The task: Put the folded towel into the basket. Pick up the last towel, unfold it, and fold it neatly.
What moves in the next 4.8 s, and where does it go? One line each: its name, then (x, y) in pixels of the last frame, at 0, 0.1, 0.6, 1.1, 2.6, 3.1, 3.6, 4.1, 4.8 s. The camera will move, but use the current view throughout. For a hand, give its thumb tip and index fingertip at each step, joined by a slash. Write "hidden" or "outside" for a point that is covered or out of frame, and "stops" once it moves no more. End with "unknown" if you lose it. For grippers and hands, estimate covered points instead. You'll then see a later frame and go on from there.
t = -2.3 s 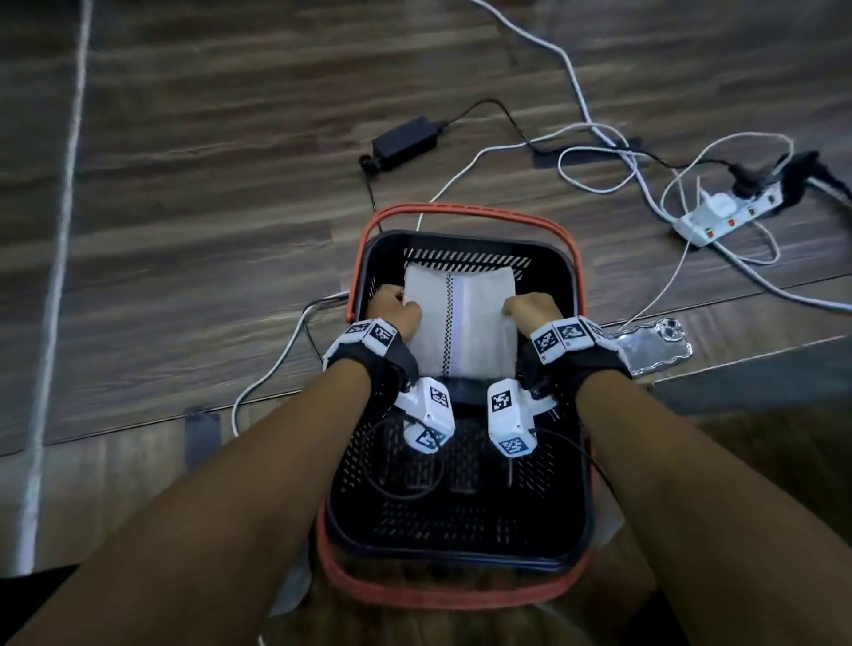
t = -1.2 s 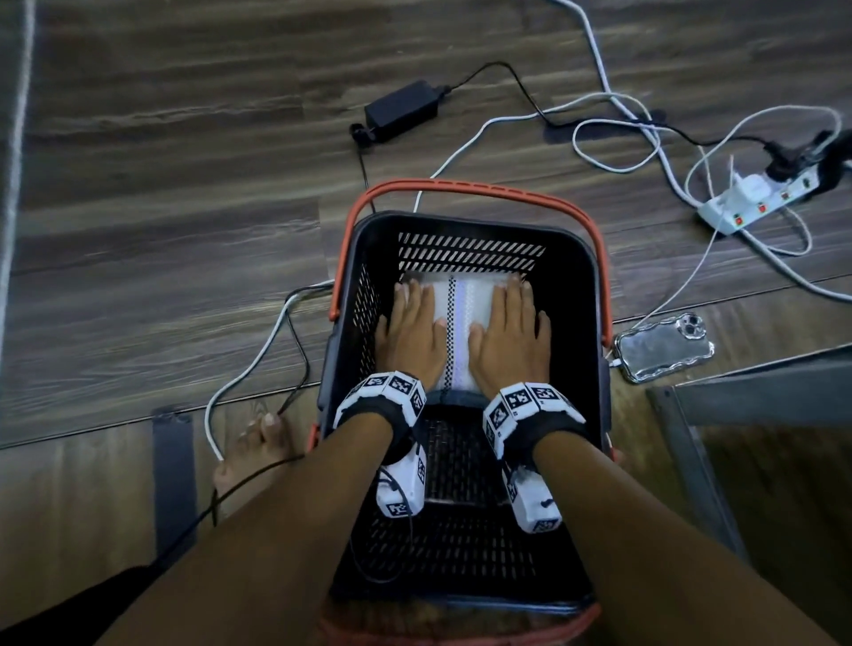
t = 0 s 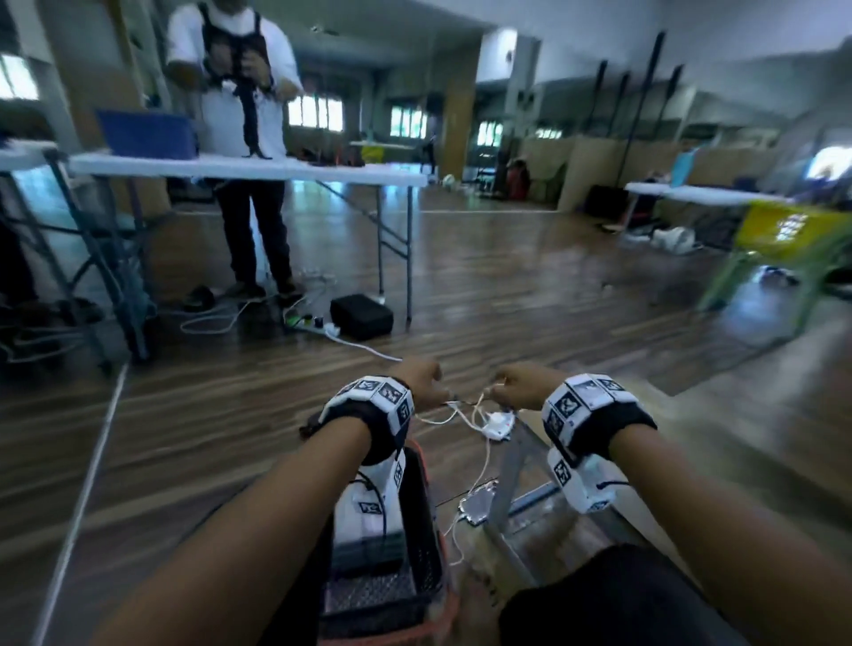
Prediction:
left hand: (449, 392)/(438, 380) (491, 380)/(477, 365) (785, 433)/(749, 415) outside outside outside outside outside outside
right hand: (485, 392)/(497, 398) (537, 379)/(542, 384) outside outside outside outside unknown

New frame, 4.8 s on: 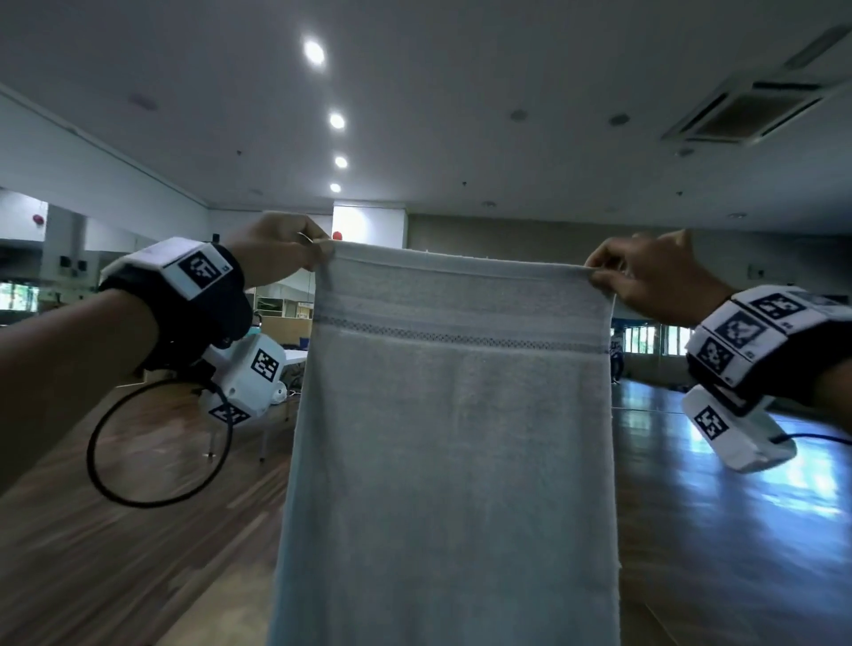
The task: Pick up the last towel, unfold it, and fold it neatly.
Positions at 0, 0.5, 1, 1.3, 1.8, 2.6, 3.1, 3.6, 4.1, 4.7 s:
white towel with checkered stripe: (455, 459) (435, 524) outside outside outside outside outside stops
left hand: (335, 244)/(331, 254) (345, 388)/(345, 390) (353, 548)/(348, 551) outside outside outside outside outside outside outside
right hand: (588, 271)/(586, 268) (526, 391)/(523, 392) (528, 564)/(516, 562) outside outside outside outside outside outside outside

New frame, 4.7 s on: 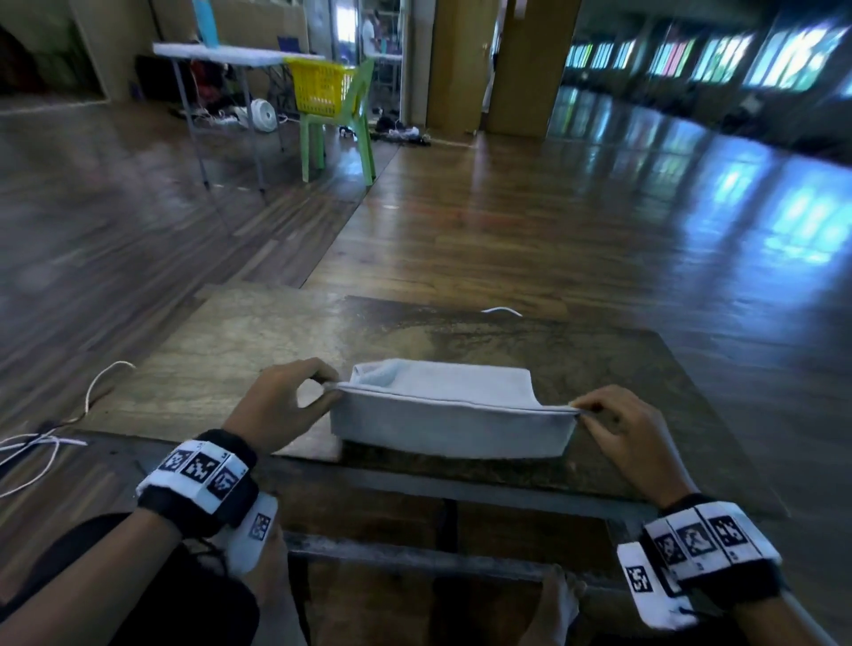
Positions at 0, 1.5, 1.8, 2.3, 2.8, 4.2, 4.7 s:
white towel with checkered stripe: (450, 410) (447, 419) (448, 419) (446, 421) (451, 426) (444, 441) (412, 429)
left hand: (337, 396)/(339, 386) (339, 437)/(341, 436) (343, 430)/(341, 431) (345, 455)/(349, 443) (349, 441)/(354, 432) (417, 427)/(399, 390) (406, 409)/(406, 394)
right hand: (581, 426)/(570, 407) (553, 460)/(543, 449) (564, 446)/(556, 438) (552, 494)/(545, 461) (561, 465)/(555, 451) (481, 442)/(495, 409) (512, 410)/(506, 402)

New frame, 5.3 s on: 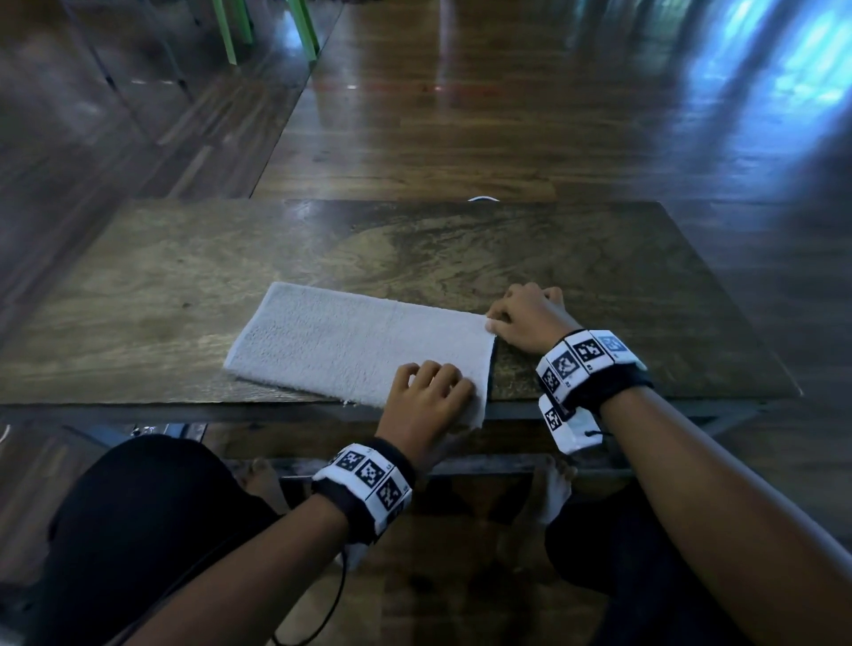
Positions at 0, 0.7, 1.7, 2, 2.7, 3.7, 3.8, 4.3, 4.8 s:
white towel with checkered stripe: (366, 349) (425, 341) (386, 345) (382, 349) (408, 369) (407, 365) (406, 364) (402, 360) (404, 356)
left hand: (469, 437)/(467, 395) (485, 404)/(476, 389) (311, 330)/(311, 344) (310, 335)/(307, 337) (357, 311)/(366, 312) (344, 305)/(350, 306) (357, 311)/(364, 304) (393, 346)/(379, 312) (353, 335)/(330, 310)
right hand: (488, 318)/(486, 317) (537, 295)/(532, 289) (373, 276)/(376, 279) (370, 281)/(373, 278) (442, 316)/(442, 309) (438, 314)/(437, 308) (430, 325)/(434, 314) (409, 342)/(426, 306) (443, 323)/(452, 288)

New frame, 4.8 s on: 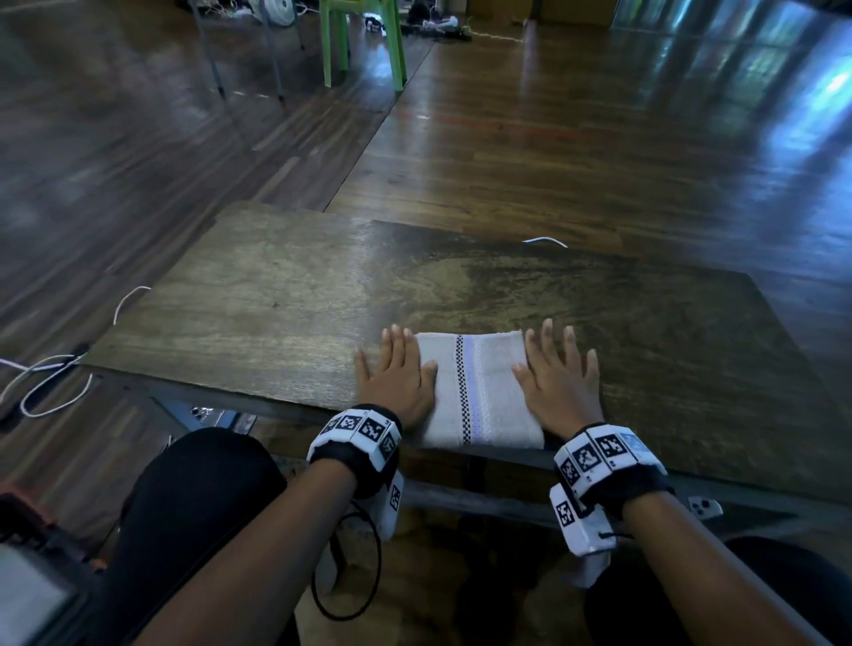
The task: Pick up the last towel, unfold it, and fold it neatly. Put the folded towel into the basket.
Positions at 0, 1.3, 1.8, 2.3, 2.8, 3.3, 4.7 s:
white towel with checkered stripe: (473, 389) (474, 428) (528, 376) (179, 358) outside outside outside
left hand: (428, 360)/(407, 331) (428, 398)/(425, 404) (448, 324)/(446, 317) outside unknown
right hand: (518, 363)/(529, 329) (520, 427)/(516, 425) (648, 363)/(623, 349) (313, 284)/(306, 283) outside outside outside

